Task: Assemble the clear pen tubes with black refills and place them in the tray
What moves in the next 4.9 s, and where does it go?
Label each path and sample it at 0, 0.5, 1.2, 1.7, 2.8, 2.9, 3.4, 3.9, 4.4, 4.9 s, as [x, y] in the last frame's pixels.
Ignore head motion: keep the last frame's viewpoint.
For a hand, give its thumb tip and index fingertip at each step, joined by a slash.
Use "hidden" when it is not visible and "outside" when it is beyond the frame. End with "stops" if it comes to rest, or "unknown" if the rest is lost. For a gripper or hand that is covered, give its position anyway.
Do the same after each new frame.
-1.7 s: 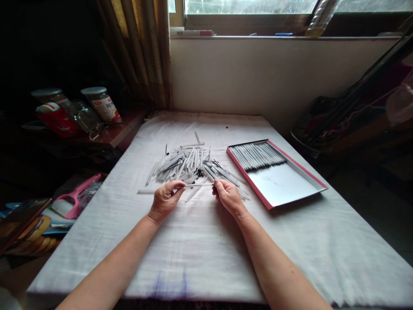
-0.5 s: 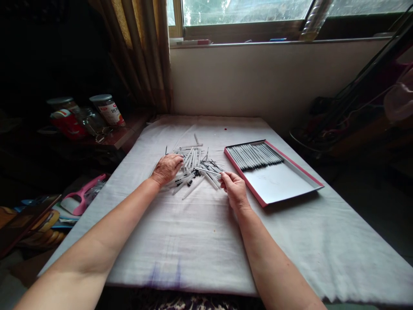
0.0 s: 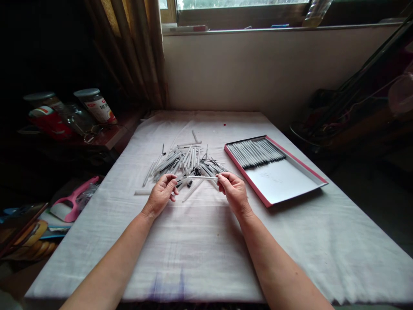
clear pen tube: [203, 177] [199, 182] [196, 195] [195, 192] [260, 148] [259, 146] hidden hidden hidden hidden
clear pen tube: hidden hidden hidden hidden hidden hidden hidden [203, 158] [183, 176] [181, 177]
clear pen cap: [177, 178] [180, 184] [185, 195] [184, 191] hidden hidden hidden hidden hidden hidden
left hand: [179, 179]/[176, 178] [182, 186]/[181, 183] [189, 197]/[188, 196] [188, 192]/[187, 188] [175, 181]/[178, 179] [174, 180]/[177, 179] [167, 178]/[169, 175] [166, 177]/[168, 174] [175, 186]/[177, 181] [174, 185]/[176, 179]
right hand: [219, 175]/[216, 178] [213, 179]/[212, 182] [204, 196]/[200, 197] [204, 194]/[199, 196] [262, 151]/[261, 150] [260, 148]/[259, 147] [200, 168]/[197, 161] [208, 162]/[206, 158] [194, 171]/[192, 164] [202, 168]/[195, 164]

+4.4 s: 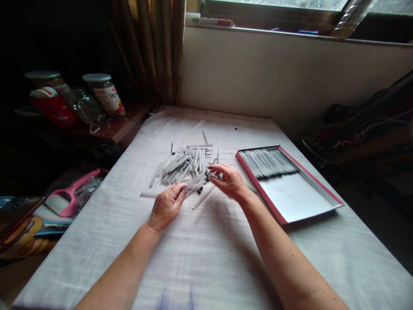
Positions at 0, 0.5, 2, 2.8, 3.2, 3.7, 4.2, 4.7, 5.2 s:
clear pen tube: [196, 182] [193, 182] [196, 183] [194, 185] [201, 189] [204, 190] [205, 192] stops
black pen refill: [209, 175] [200, 177] [203, 179] hidden hidden hidden hidden hidden hidden
left hand: [187, 192]/[189, 186] [186, 191]/[188, 183] [187, 192]/[189, 185] [184, 190]/[187, 186] [189, 194]/[192, 190] [190, 195]/[193, 192] stops
right hand: [208, 177]/[205, 169] [214, 174]/[206, 169] [218, 169]/[213, 170] [214, 177]/[212, 177] [220, 190]/[219, 184] [221, 190]/[219, 188] [219, 192]/[216, 191] [221, 192]/[218, 192] [220, 195]/[218, 194]

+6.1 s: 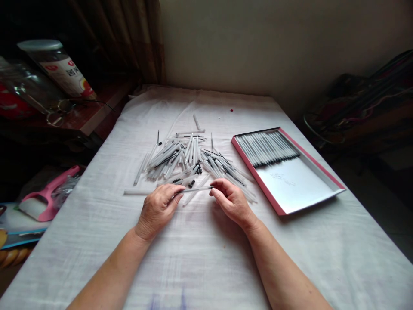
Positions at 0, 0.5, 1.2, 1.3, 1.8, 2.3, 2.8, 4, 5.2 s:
clear pen tube: [196, 189] [194, 189] [191, 192] [193, 197] [202, 188] [202, 189] [206, 183] [198, 194] [211, 179]
clear pen cap: hidden hidden hidden hidden hidden hidden [181, 178] [182, 191] [198, 174]
left hand: [180, 194]/[184, 190] [183, 196]/[183, 188] [181, 195]/[180, 192] [185, 199]/[184, 196] [163, 179]/[163, 174] [177, 172]/[177, 171] [182, 181]/[181, 176] [189, 196]/[183, 192] [184, 189]/[181, 179]
right hand: [213, 190]/[210, 187] [214, 189]/[212, 191] [210, 193]/[207, 185] [205, 200]/[201, 190] [210, 193]/[207, 193] [210, 193]/[205, 194] [215, 189]/[211, 187] [206, 200]/[201, 197] [224, 186]/[219, 184]

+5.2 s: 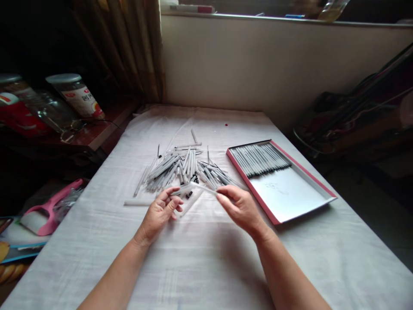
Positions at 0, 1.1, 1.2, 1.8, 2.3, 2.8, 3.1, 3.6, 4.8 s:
clear pen tube: [206, 189] [266, 152] hidden hidden hidden hidden hidden hidden hidden
clear pen tube: hidden hidden hidden [229, 187] [197, 193] [184, 194] [182, 193] [183, 194] [175, 188]
left hand: [181, 199]/[179, 190] [179, 197]/[180, 193] [179, 197]/[180, 193] [181, 200]/[182, 196] [178, 200]/[178, 190] [178, 203]/[181, 195] [177, 201]/[180, 193] [177, 201]/[181, 193] [172, 197]/[174, 191]
right hand: [218, 195]/[214, 194] [268, 153]/[266, 151] [263, 152]/[260, 149] [234, 187]/[232, 190] [208, 198]/[204, 198] [225, 172]/[224, 173] [223, 171]/[224, 172] [214, 167]/[215, 169] [189, 198]/[188, 198]

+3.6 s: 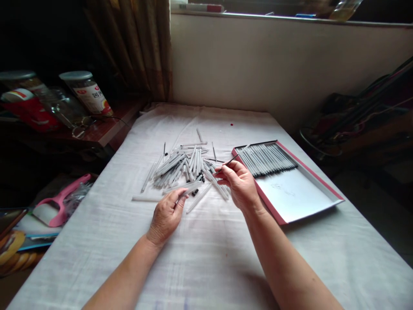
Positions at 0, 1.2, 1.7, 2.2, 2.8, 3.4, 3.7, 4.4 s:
clear pen tube: [190, 191] [182, 186] [186, 192] [197, 197] [199, 201] stops
small black pen plug: hidden hidden [204, 185] [212, 193] [213, 199] stops
left hand: [184, 198]/[188, 190] [180, 194]/[181, 188] [181, 198]/[183, 190] [188, 203]/[194, 197] stops
right hand: [223, 165]/[223, 167] [195, 196]/[194, 196] [203, 187]/[201, 188] [213, 195]/[211, 191] [214, 195]/[215, 205] [214, 199]/[214, 202] [215, 199]/[214, 201] [215, 201]/[214, 199]

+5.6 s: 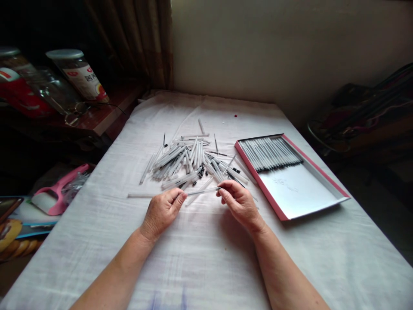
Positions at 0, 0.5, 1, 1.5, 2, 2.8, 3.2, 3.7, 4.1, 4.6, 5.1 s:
clear pen tube: [201, 192] [200, 194] [198, 197] [200, 194] [200, 194] [201, 197] [201, 197] [201, 202] [200, 202] [230, 176] [282, 147]
clear pen cap: hidden hidden hidden hidden [151, 177] [176, 190] [178, 192] [185, 197] [186, 199] hidden hidden
left hand: [185, 195]/[184, 201] [186, 195]/[185, 203] [189, 197]/[187, 199] [152, 178]/[153, 173] [154, 177]/[152, 175] [180, 192]/[175, 187] [181, 194]/[176, 188] [192, 200]/[188, 195] [193, 201]/[188, 198] [186, 193]/[184, 184] [173, 187]/[177, 183]
right hand: [220, 190]/[218, 188] [219, 190]/[218, 191] [211, 198]/[209, 191] [210, 198]/[205, 196] [210, 199]/[205, 195] [214, 203]/[211, 198] [214, 202]/[211, 197] [212, 210]/[207, 214] [211, 209]/[204, 208] [238, 187]/[231, 181] [284, 152]/[281, 152]

